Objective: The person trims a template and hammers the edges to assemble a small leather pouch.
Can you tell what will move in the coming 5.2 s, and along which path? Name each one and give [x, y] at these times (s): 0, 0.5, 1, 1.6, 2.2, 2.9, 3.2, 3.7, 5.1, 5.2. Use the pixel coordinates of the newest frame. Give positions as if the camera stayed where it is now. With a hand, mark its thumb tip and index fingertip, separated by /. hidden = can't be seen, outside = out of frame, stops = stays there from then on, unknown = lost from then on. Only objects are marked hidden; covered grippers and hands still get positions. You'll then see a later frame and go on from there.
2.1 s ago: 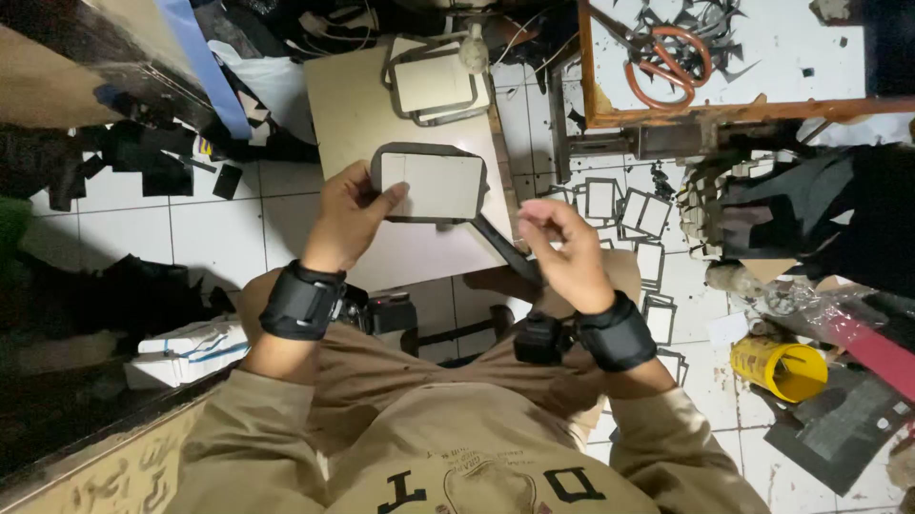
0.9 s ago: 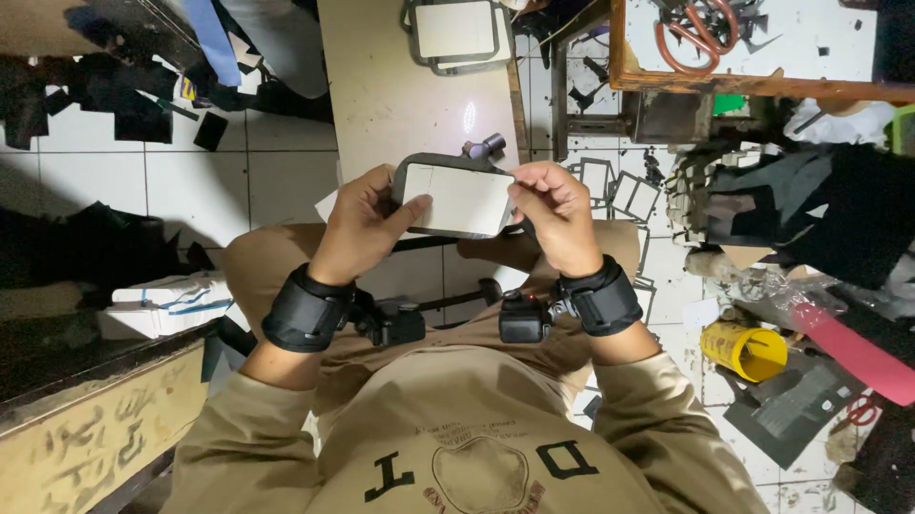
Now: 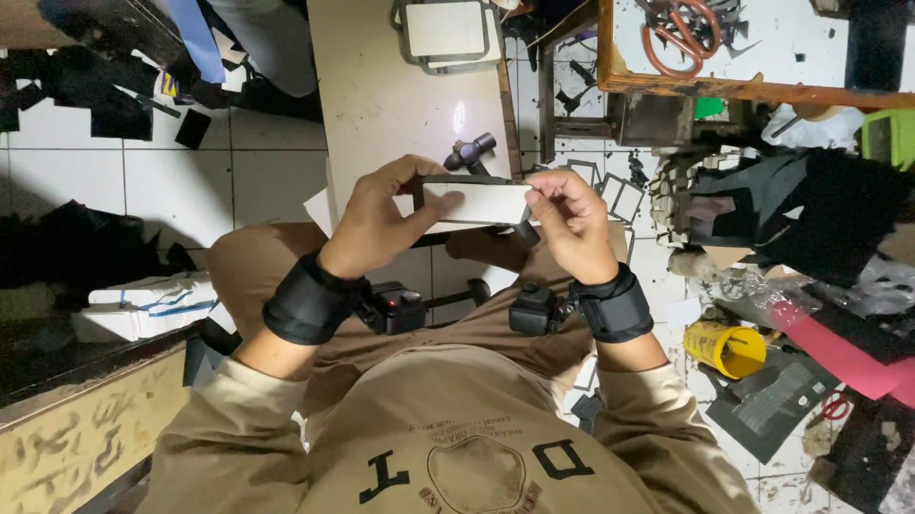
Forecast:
white card with dark leather edging: [476, 201] [499, 215] [516, 227] [540, 207] [539, 195] [535, 199] [533, 200] [537, 198] [534, 193] [534, 190]
left hand: [453, 200]/[445, 180] [499, 190]/[507, 186] [507, 198]/[510, 189] [517, 201]/[527, 190] [527, 195]/[533, 184] [529, 202]/[535, 189] [527, 201]/[534, 189] [528, 205]/[534, 189] [529, 195]/[528, 190] [525, 191]/[525, 186]
right hand: [530, 197]/[529, 186] [537, 192]/[533, 185] [547, 194]/[540, 179] [539, 201]/[552, 191] [540, 198]/[546, 187] [542, 202]/[549, 193] [543, 203]/[547, 192] [545, 200]/[549, 192] [540, 197]/[540, 189] [536, 193]/[538, 187]

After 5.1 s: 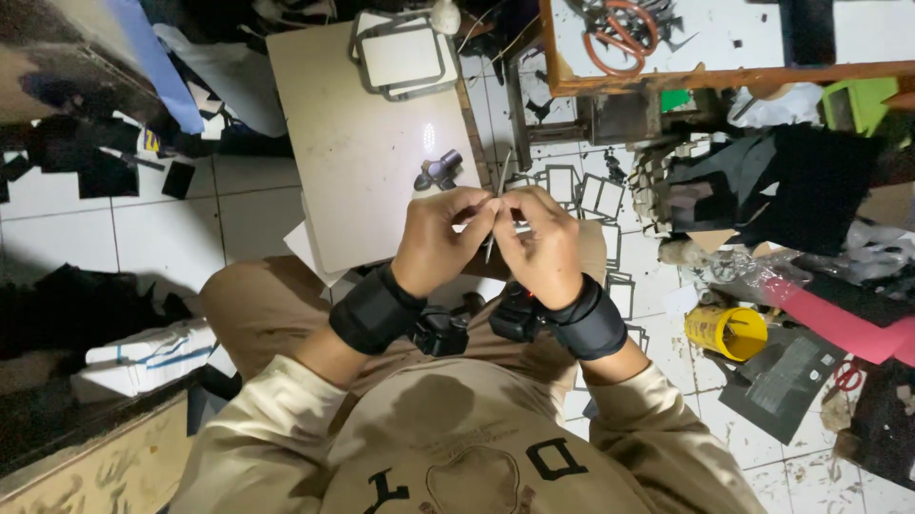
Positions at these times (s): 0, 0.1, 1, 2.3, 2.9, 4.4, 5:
white card with dark leather edging: [497, 204] [497, 201] [498, 182] [548, 178] [590, 191] [579, 201] [584, 203]
large orange-handled scissors: [603, 21] [603, 21] [611, 35] [542, 266] [572, 277] [570, 281] [564, 281]
left hand: [492, 207]/[492, 202] [489, 203]/[488, 198] [449, 161]/[459, 167] [491, 170]/[500, 170] [526, 181]/[535, 176] [528, 187]/[535, 185] [529, 189]/[539, 190]
right hand: [503, 208]/[503, 200] [499, 205]/[500, 198] [643, 66]/[641, 29] [604, 286]/[527, 283] [616, 298]/[542, 289] [606, 308]/[549, 292] [604, 300]/[540, 290]

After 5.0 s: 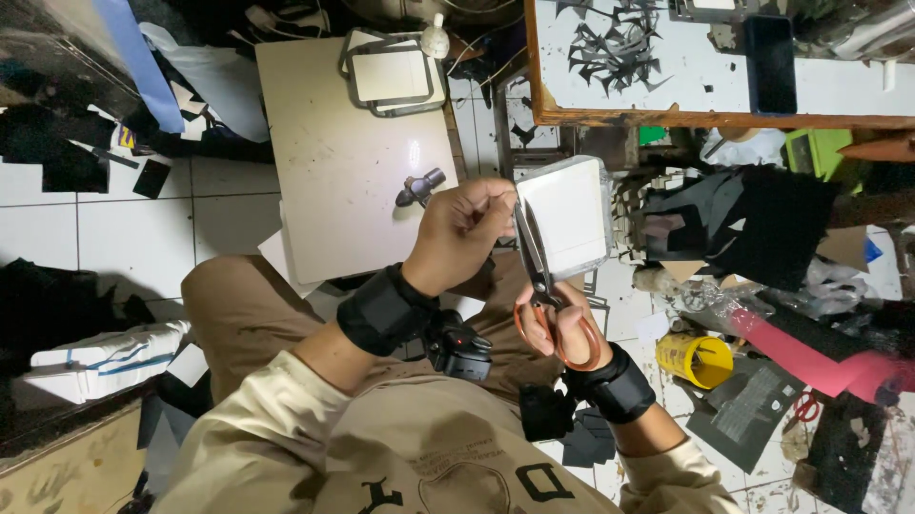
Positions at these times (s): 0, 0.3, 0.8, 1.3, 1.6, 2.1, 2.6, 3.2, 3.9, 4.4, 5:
white card with dark leather edging: [563, 217] [563, 214] [566, 213] [555, 206] [545, 209] [549, 211] [552, 210] [551, 207] [542, 240] [532, 242] [513, 244]
large orange-handled scissors: [543, 288] [545, 286] [543, 286] [535, 285] [534, 293] [537, 293] [537, 289] [541, 287] [605, 222] [593, 223] [584, 226]
left hand: [511, 202]/[520, 203] [509, 203]/[519, 199] [509, 201]/[520, 200] [506, 198]/[513, 201] [499, 198]/[504, 202] [502, 202]/[511, 203] [502, 203]/[508, 204] [503, 204]/[507, 205] [494, 216]/[499, 225] [497, 225]/[496, 202] [458, 204]/[461, 199]
right hand: [580, 310]/[519, 301] [582, 307]/[518, 298] [563, 313]/[518, 294] [533, 303]/[515, 293] [566, 312]/[514, 298] [567, 311]/[514, 300] [539, 310]/[519, 292] [529, 303]/[522, 293] [562, 238]/[584, 215] [551, 243]/[570, 221] [537, 247]/[557, 226]

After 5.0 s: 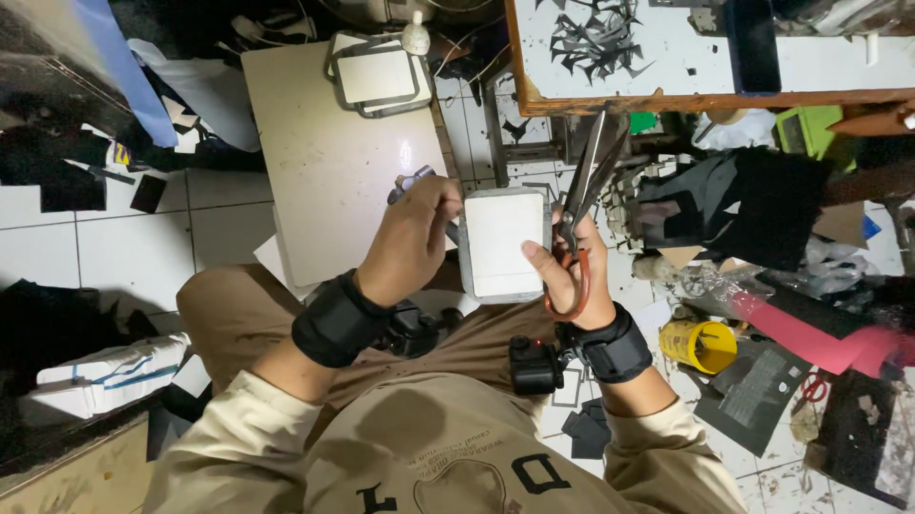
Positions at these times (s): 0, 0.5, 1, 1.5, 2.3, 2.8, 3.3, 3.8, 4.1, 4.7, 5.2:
white card with dark leather edging: [506, 244] [525, 240] [537, 237] [428, 209] [361, 235] [352, 235] [356, 246] stops
large orange-handled scissors: [569, 224] [587, 226] [603, 228] [635, 109] [662, 43] [554, 85] stops
left hand: [448, 206]/[451, 201] [423, 186]/[425, 191] [473, 184]/[478, 177] [392, 196]/[393, 191] [330, 219]/[326, 218] [321, 235]/[311, 210] [333, 248]/[323, 235] [332, 245]/[332, 235] [334, 247]/[333, 245] [330, 243]/[330, 220] [336, 245]/[331, 214]
right hand: [530, 246]/[549, 225] [546, 243]/[560, 217] [558, 239]/[574, 211] [605, 129]/[623, 115] [673, 85]/[674, 84] [430, 197]/[428, 171] [345, 218]/[345, 216] [346, 217]/[347, 213] [347, 217]/[338, 213] [352, 222]/[336, 216] [363, 231]/[340, 221]

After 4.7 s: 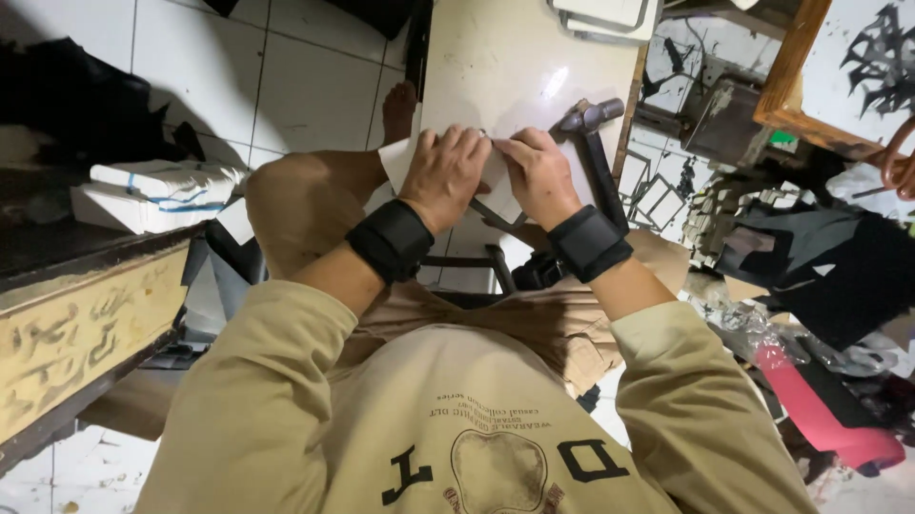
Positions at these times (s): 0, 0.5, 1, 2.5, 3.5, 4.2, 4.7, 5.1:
white card with dark leather edging: [495, 186] [498, 181] [498, 180] [483, 158] [486, 161] [478, 179] [493, 181] [498, 178]
black-handled ball-peen hammer: [598, 154] [598, 154] [598, 154] [533, 164] [537, 127] [583, 130] stops
left hand: [470, 167]/[482, 142] [474, 171]/[490, 137] [481, 180]/[496, 144] [487, 195]/[498, 170] [493, 197]/[495, 188] [488, 166]/[503, 141] [495, 163]/[484, 143] [491, 183]/[490, 164]
right hand: [509, 156]/[497, 143] [517, 172]/[499, 151] [521, 180]/[514, 168] [537, 178]/[541, 148] [537, 139]/[541, 111] [575, 139]/[587, 110] [516, 154]/[513, 144] [521, 149]/[510, 138]

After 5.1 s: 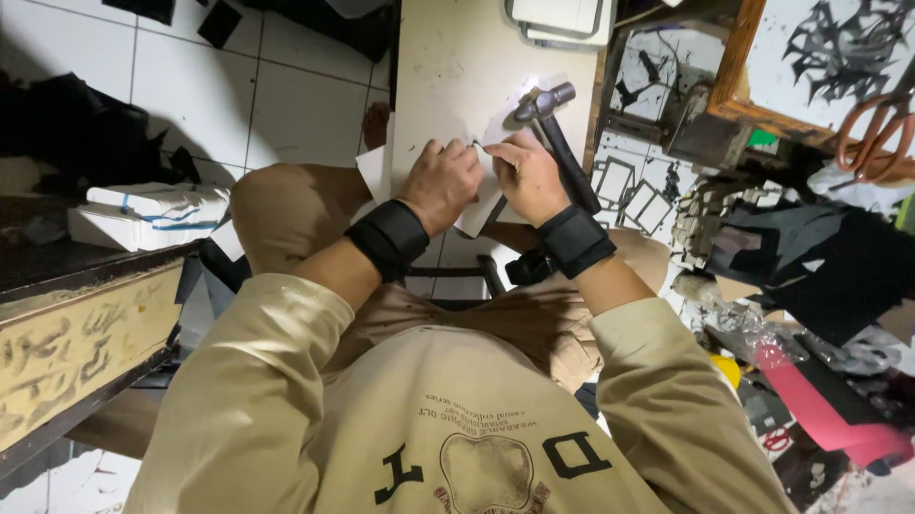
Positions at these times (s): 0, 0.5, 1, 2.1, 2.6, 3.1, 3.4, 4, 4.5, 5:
left hand: [473, 195]/[471, 177] [474, 197]/[483, 153] [467, 191]/[489, 154] [481, 186]/[462, 156] [488, 201]/[488, 158] [482, 205]/[484, 165] [478, 194]/[487, 172] [483, 206]/[502, 177] [483, 197]/[500, 177] [480, 208]/[497, 167]
right hand: [499, 161]/[487, 151] [508, 178]/[492, 161] [514, 182]/[501, 166] [497, 165]/[500, 158] [499, 181]/[492, 174] [512, 190]/[501, 179] [517, 190]/[509, 184] [521, 196]/[518, 187] [523, 209]/[505, 181] [512, 196]/[516, 185]

